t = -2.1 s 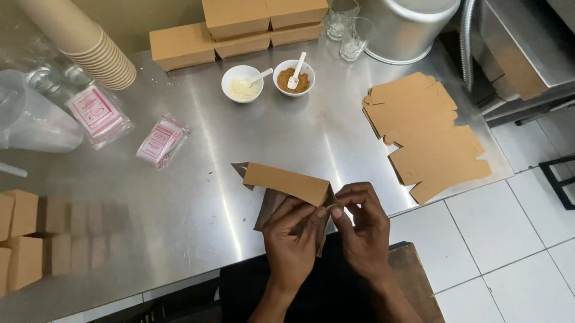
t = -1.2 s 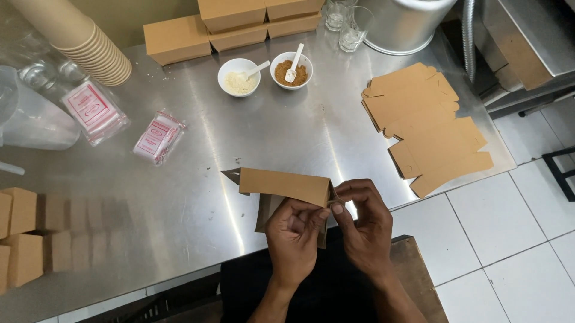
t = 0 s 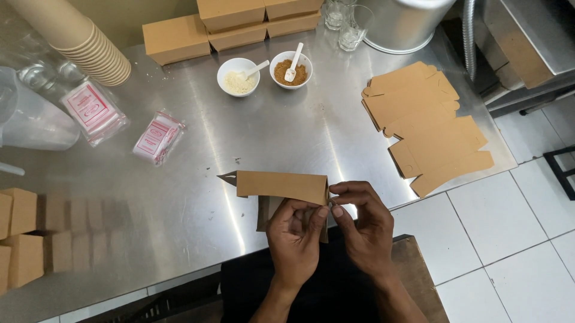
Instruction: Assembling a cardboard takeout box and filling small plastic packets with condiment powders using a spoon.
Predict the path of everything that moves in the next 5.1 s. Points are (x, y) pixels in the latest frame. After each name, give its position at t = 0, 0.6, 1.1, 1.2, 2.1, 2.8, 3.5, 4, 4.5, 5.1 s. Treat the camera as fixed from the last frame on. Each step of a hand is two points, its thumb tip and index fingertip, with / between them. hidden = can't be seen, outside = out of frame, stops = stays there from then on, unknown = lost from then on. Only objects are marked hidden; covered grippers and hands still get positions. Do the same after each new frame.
brown cardboard takeout box: (284, 197) (284, 199) (297, 187) (297, 189) (325, 180) (300, 163) (303, 167) stops
left hand: (325, 210)/(322, 208) (325, 210)/(324, 209) (319, 208)/(319, 206) (322, 210)/(318, 200) (353, 228)/(361, 227) (325, 203)/(327, 201) (334, 203)/(334, 206) stops
right hand: (335, 206)/(334, 201) (330, 206)/(329, 200) (324, 210)/(338, 199) (323, 209)/(340, 194) (352, 185)/(378, 150) (322, 206)/(338, 178) (354, 186)/(352, 189) (345, 196)/(347, 198) (351, 193)/(349, 200) (343, 198)/(346, 201)

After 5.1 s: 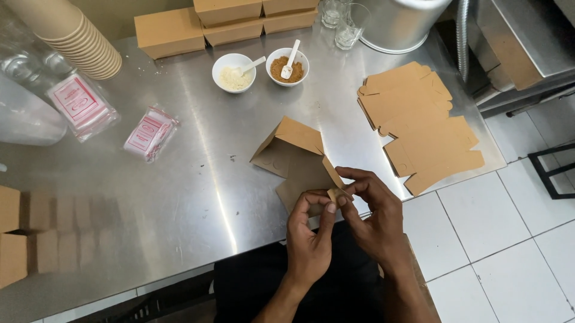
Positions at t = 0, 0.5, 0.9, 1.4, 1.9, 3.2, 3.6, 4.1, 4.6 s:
brown cardboard takeout box: (299, 166) (298, 165) (299, 168) (300, 169) (300, 168) (294, 181) (294, 180) (290, 188) (286, 199)
left hand: (332, 204)/(334, 204) (333, 204)/(335, 203) (332, 204)/(335, 204) (334, 204)/(336, 201) (334, 203)/(336, 203) (327, 206)/(336, 194) (326, 204)/(334, 195) (325, 205)/(332, 183) (328, 199)/(337, 198)
right hand: (340, 196)/(342, 199) (340, 196)/(343, 197) (340, 196)/(342, 203) (345, 197)/(348, 199) (348, 196)/(347, 202) (338, 207)/(341, 210) (336, 206)/(340, 210) (335, 208)/(339, 203) (333, 215)/(343, 207)

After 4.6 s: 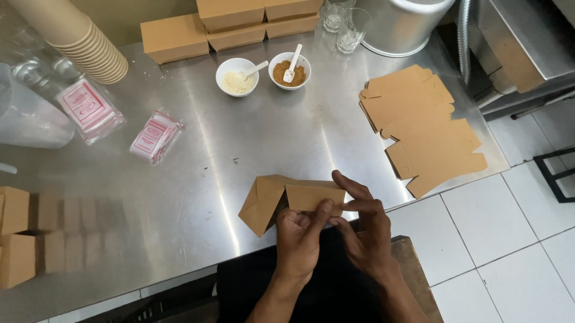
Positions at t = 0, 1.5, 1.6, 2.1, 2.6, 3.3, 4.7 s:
brown cardboard takeout box: (287, 201) (289, 170) (284, 169) (285, 176) (284, 183) (273, 171) (272, 163)
left hand: (329, 201)/(338, 200) (281, 210)/(283, 185) (285, 214)/(280, 178) (283, 217)/(280, 171) (272, 185)/(271, 182) (265, 173)/(263, 170) (259, 162)/(260, 165)
right hand: (334, 217)/(345, 209) (323, 160)/(349, 134) (327, 161)/(336, 148) (303, 163)/(299, 164) (300, 178)/(300, 176) (278, 165)/(286, 166) (281, 154)/(288, 158)

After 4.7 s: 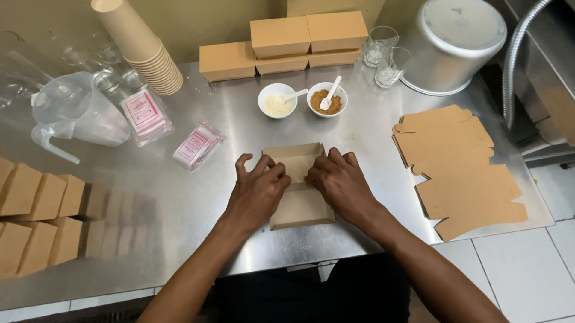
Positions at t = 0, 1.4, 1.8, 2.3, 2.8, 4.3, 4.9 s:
brown cardboard takeout box: (297, 186) (292, 171) stops
smaller pink-labelled pack of zip bags: (198, 147) (198, 147) (201, 141) (221, 157) (214, 159) (202, 158) (168, 150)
small clear zip bag: hidden hidden hidden hidden hidden (234, 141) (286, 108)
left hand: (285, 183)/(285, 187) (237, 191)/(233, 182) (220, 148)/(200, 129) (245, 162)/(224, 139) (241, 159)/(219, 139) (238, 155)/(211, 133) (217, 132)/(195, 115)
right hand: (308, 178)/(313, 183) (358, 186)/(367, 205) (360, 181)/(366, 200) (273, 153)/(268, 146) (238, 149)/(238, 147) (241, 137)/(242, 124) (299, 104)/(294, 97)

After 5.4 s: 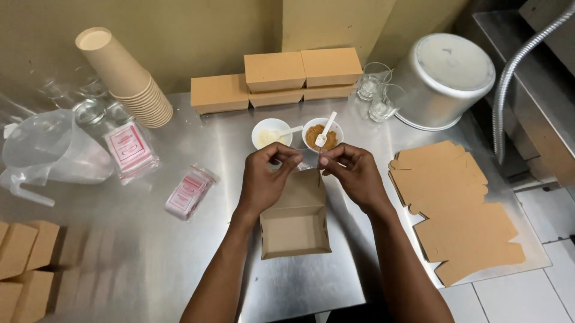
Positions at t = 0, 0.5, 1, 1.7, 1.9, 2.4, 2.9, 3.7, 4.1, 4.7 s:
small clear zip bag: (307, 161) (315, 163) (317, 159) (311, 159) (311, 160) (321, 160) (317, 153) (325, 158) (307, 150) (305, 150)
white plastic spoon: (326, 130) (326, 130) (326, 130) (326, 130) (326, 130) (326, 130) (326, 130) (326, 130) (326, 130) (349, 150)
left hand: (301, 157)/(300, 155) (324, 157)/(316, 158) (316, 155)/(316, 156) (305, 161)/(304, 167) (308, 162)/(307, 168) (329, 172)/(323, 149) (326, 167)/(315, 140) (334, 170)/(327, 153) (312, 157)/(309, 139) (309, 157)/(311, 140)
right hand: (319, 161)/(321, 159) (314, 164)/(321, 164) (318, 162)/(319, 160) (321, 158)/(316, 161) (325, 158)/(317, 160) (329, 160)/(322, 164) (331, 158)/(312, 160) (342, 155)/(328, 151) (357, 143)/(364, 135) (352, 146)/(352, 141)

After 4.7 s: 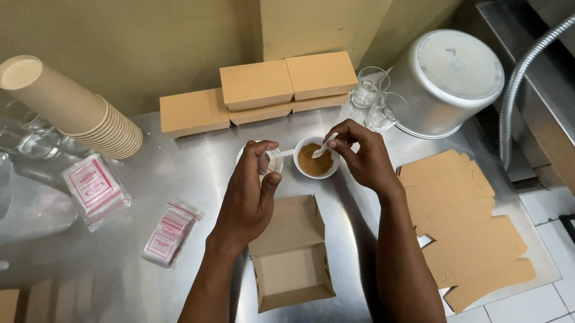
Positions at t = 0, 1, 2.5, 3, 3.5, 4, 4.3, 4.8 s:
white plastic spoon: (324, 146) (324, 153) (322, 140) (321, 142) (314, 157) (318, 145) (324, 142) (336, 140)
left hand: (275, 173)/(276, 147) (276, 173)/(276, 146) (274, 175)/(265, 132) (275, 176)/(269, 132) (282, 176)/(263, 135) (281, 178)/(268, 136) (287, 175)/(273, 135) (289, 176)/(269, 131)
right hand: (327, 142)/(326, 137) (327, 152)/(322, 153) (335, 140)/(337, 136) (338, 136)/(333, 134) (325, 153)/(321, 151) (329, 143)/(324, 136) (327, 145)/(326, 135) (341, 134)/(343, 128)

